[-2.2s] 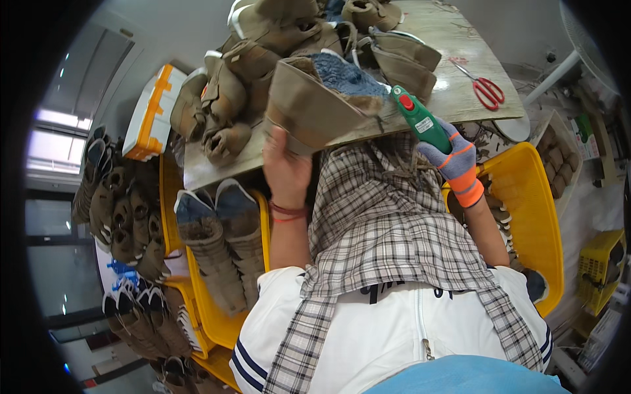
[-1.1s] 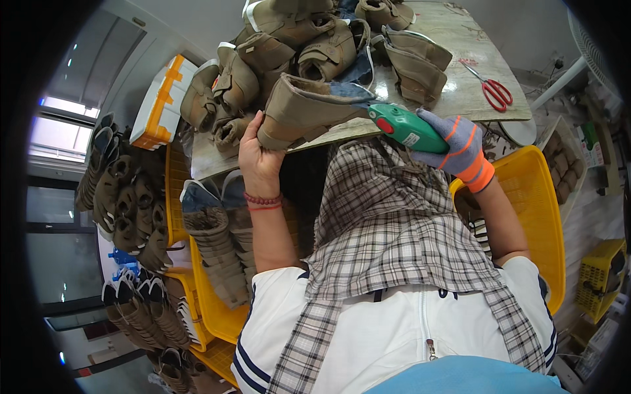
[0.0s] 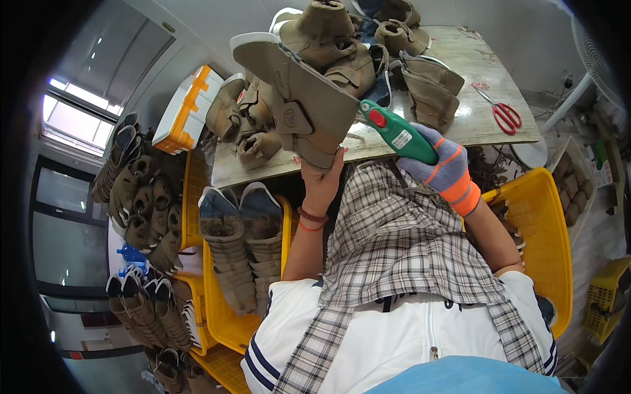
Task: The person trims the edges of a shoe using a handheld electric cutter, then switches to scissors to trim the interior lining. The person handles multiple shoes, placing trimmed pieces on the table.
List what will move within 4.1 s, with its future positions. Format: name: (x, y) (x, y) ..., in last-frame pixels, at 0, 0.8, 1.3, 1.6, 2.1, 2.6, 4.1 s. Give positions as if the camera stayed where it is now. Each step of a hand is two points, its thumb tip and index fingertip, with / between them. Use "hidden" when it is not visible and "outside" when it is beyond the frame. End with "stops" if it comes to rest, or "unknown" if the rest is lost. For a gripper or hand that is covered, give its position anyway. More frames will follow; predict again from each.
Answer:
green electric cutter: (398, 133) (410, 129) (420, 110) (452, 108) (498, 126) (502, 128) (449, 124)
brown fur-lined shoe upper: (306, 103) (330, 96) (356, 103) (311, 68) (287, 28) stops
brown fur-lined shoe upper: (431, 102) (431, 102) (431, 102) (431, 102) (431, 102) (436, 100) (387, 82)
left hand: (343, 154)/(338, 143) (362, 158)/(365, 144) (378, 175)/(384, 161) (340, 128)/(323, 112) (274, 59)/(263, 54) (422, 112)/(429, 117) (403, 146)/(400, 136)
right hand: (400, 165)/(412, 125) (412, 159)/(422, 128) (423, 135)/(427, 118) (450, 131)/(457, 118) (489, 141)/(490, 140) (497, 144)/(497, 142) (447, 145)/(451, 132)

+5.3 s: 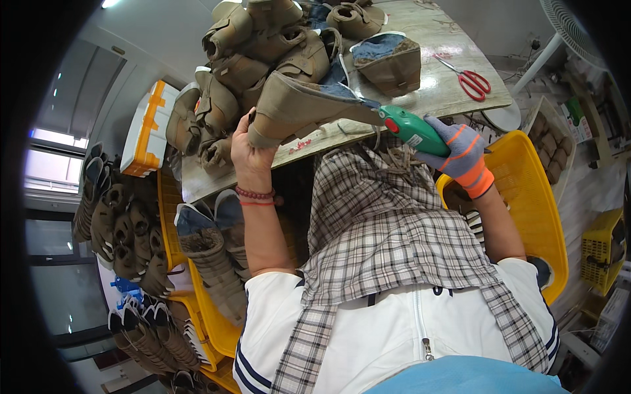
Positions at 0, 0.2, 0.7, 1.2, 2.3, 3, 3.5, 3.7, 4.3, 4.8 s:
green electric cutter: (414, 131) (409, 134) (389, 135) (359, 125) (466, 103) (488, 100) (437, 119) (433, 122) (434, 121) (429, 111)
brown fur-lined shoe upper: (301, 108) (300, 110) (292, 118) (256, 112) (190, 98) stops
brown fur-lined shoe upper: (388, 65) (388, 65) (388, 65) (388, 65) (388, 65) (382, 76) (325, 82) (324, 84) (335, 82) (341, 65)
left hand: (248, 112)/(259, 102) (252, 115)/(261, 105) (242, 128)/(253, 109) (256, 146)/(241, 124) (349, 99)/(366, 103) (349, 69)/(354, 64) (272, 77)/(281, 70) (272, 78)/(280, 69) (291, 74)/(302, 65) (319, 77)/(321, 58)
right hand: (422, 156)/(431, 120) (417, 158)/(424, 120) (399, 160)/(405, 121) (369, 158)/(372, 114) (458, 125)/(464, 114) (481, 118)/(483, 114) (438, 142)/(456, 108) (436, 146)/(452, 111) (437, 147)/(452, 112) (429, 141)/(444, 104)

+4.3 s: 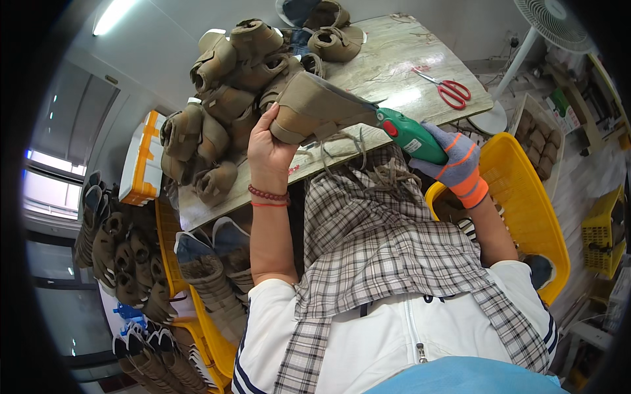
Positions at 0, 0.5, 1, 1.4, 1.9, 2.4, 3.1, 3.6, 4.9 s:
green electric cutter: (411, 136) (405, 127) (399, 111) (403, 110) (412, 97) (428, 92) (449, 89) (416, 66) (414, 68)
brown fur-lined shoe upper: (315, 108) (320, 91) (325, 85) (326, 80) (343, 80) (362, 113) (392, 73) (378, 65) (378, 65)
left hand: (273, 105)/(283, 94) (298, 106)/(299, 87) (339, 126)/(338, 119) (338, 133)/(340, 123) (344, 155)/(342, 148) (368, 168)/(370, 157) (376, 84)/(383, 79) (333, 149)/(324, 135) (378, 162)/(372, 138)
right hand: (417, 161)/(427, 125) (407, 156)/(419, 119) (399, 141)/(411, 109) (402, 138)/(414, 111) (411, 122)/(414, 113) (427, 112)/(427, 104) (442, 84)/(446, 90) (409, 66)/(419, 62) (404, 121)/(399, 111)

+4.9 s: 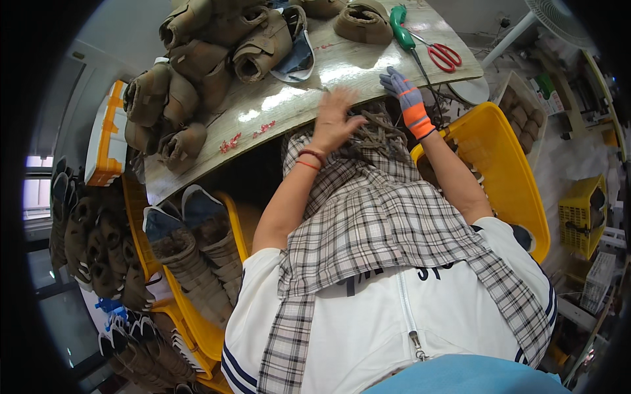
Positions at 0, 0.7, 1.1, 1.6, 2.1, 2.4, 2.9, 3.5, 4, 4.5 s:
red-handled scissors: (437, 52) (437, 52) (437, 52) (438, 38) (443, 40) (449, 38) (329, 133) (310, 148) (307, 174) (305, 177)
brown fur-lined shoe upper: (364, 22) (364, 22) (364, 22) (364, 22) (368, 20) (332, 5) (299, 166) (303, 185) stops
left hand: (364, 119)/(359, 93) (280, 134)/(276, 124) (351, 151)/(358, 132) (300, 170)/(292, 173) (359, 37)/(358, 22) outside (251, 194)/(260, 185) (261, 215)/(268, 203) stops
right hand: (392, 79)/(387, 69) (453, 71)/(455, 67) (448, 61)/(455, 56) (441, 59)/(449, 54) (439, 59)/(447, 57) (443, 52)/(449, 54) (359, 133)/(357, 116) (344, 151)/(341, 136) (329, 180)/(323, 162) (326, 183)/(324, 165)

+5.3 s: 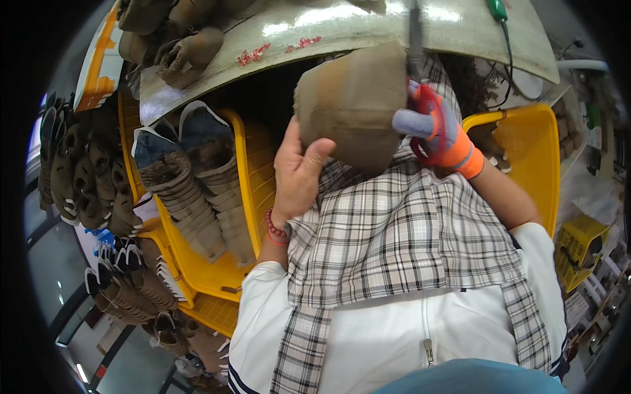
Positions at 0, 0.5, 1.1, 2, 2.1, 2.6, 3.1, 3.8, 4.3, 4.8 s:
red-handled scissors: (419, 89) (510, 72) outside outside outside (404, 77) (384, 79) (388, 79) (368, 104) (374, 118)
brown fur-lined shoe upper: (353, 106) (448, 97) outside (472, 3) stops
brown fur-lined shoe upper: outside outside outside (246, 30) (278, 48) (343, 110) (344, 112) (344, 114) (336, 116) (337, 118)
left hand: (325, 136)/(316, 101) (396, 89)/(390, 53) outside (179, 94)/(180, 85) (200, 107)/(205, 96) (267, 125)/(284, 114) (268, 124)/(285, 115) (268, 130)/(285, 121) (278, 144)/(296, 129) (279, 146)/(295, 136)
right hand: (399, 109)/(382, 94) (500, 81)/(473, 59) (480, 4)/outside outside outside (419, 80)/(420, 61) (401, 80)/(399, 60) (402, 84)/(401, 66) (382, 111)/(382, 93) (394, 118)/(391, 98)

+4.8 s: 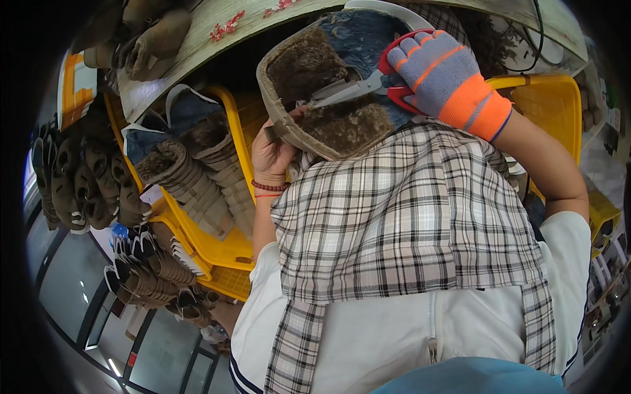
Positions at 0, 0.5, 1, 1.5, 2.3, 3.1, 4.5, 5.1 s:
red-handled scissors: (376, 84) (366, 89) (423, 56) (382, 51) hidden outside (347, 5) (334, 12)
brown fur-lined shoe upper: (333, 84) (336, 82) (347, 83) (356, 59) outside outside hidden hidden
brown fur-lined shoe upper: hidden hidden hidden hidden hidden outside (338, 75) (341, 89)
left hand: (271, 122)/(287, 109) (274, 121)/(290, 104) (277, 115)/(294, 98) (250, 69)/(283, 36) outside outside (270, 105)/(281, 91) (286, 110)/(292, 97)
right hand: (401, 82)/(395, 59) (390, 74)/(390, 64) (432, 71)/(437, 48) (357, 114)/(349, 65) unknown

